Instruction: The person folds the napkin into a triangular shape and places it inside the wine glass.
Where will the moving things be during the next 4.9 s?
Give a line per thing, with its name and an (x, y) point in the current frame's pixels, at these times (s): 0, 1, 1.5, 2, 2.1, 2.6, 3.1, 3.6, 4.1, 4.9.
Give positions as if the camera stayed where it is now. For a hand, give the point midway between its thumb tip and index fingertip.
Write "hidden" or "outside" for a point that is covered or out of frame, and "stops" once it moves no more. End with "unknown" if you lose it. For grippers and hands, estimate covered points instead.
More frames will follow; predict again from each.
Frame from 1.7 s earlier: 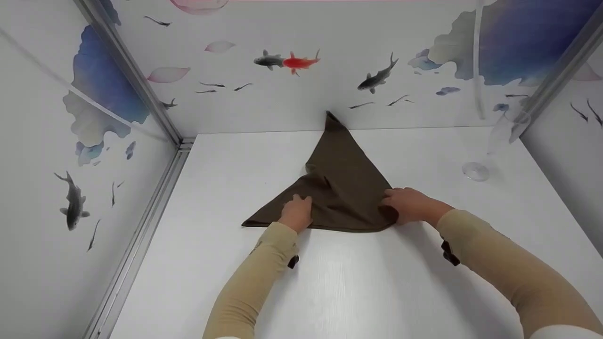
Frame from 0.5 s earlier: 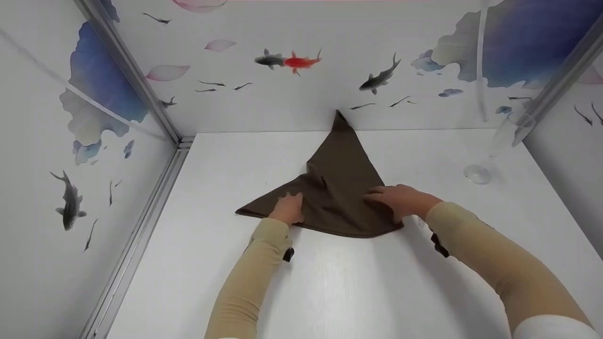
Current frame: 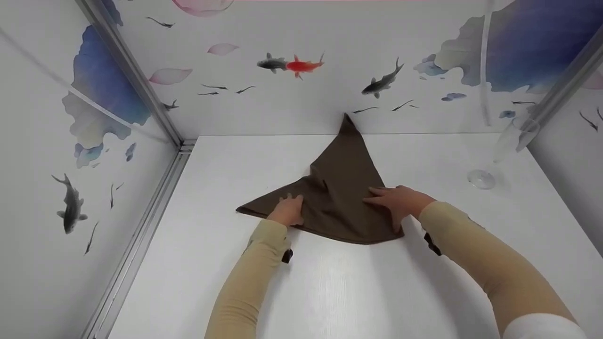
right hand: (382, 216) (380, 222) (381, 222) (379, 222) (379, 223) (377, 223) (375, 225) (371, 228) (366, 231) (360, 233)

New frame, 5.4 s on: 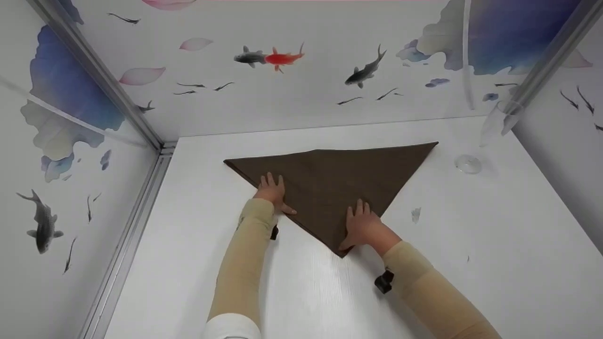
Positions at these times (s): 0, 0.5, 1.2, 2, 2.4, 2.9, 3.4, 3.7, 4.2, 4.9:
left hand: (292, 195) (292, 195) (297, 198) (309, 211) (318, 221) (326, 235) (333, 251) (334, 255) (334, 250) (339, 245)

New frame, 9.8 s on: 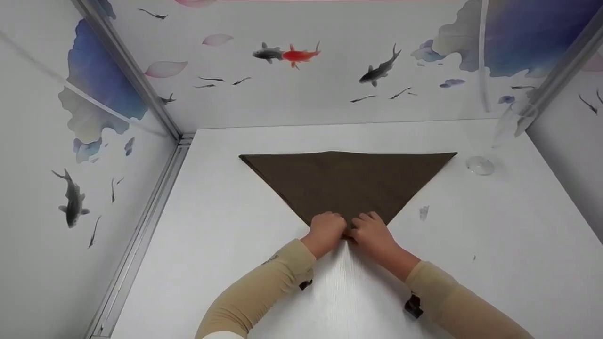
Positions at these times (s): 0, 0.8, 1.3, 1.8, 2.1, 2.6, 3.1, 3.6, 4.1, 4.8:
left hand: (345, 234) (344, 233) (341, 230) (344, 229) (345, 228) (344, 229) (344, 227) (343, 224) (342, 225) (336, 221)
right hand: (354, 236) (356, 233) (357, 232) (354, 232) (354, 230) (355, 229) (357, 228) (357, 227) (358, 225) (359, 222)

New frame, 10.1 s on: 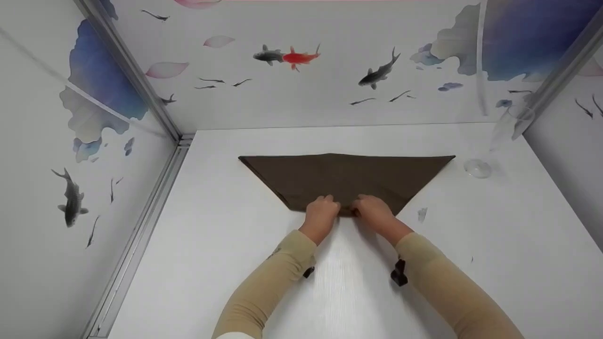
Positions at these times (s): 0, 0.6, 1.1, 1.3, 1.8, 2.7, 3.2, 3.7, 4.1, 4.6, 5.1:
brown cloth napkin: (345, 181) (345, 181) (345, 181) (346, 181) (346, 180) (346, 179) (345, 179) (345, 183) (346, 188) (347, 193) (347, 194)
right hand: (359, 213) (359, 210) (363, 211) (362, 210) (363, 209) (365, 207) (367, 208) (368, 211) (369, 216) (369, 223) (366, 221)

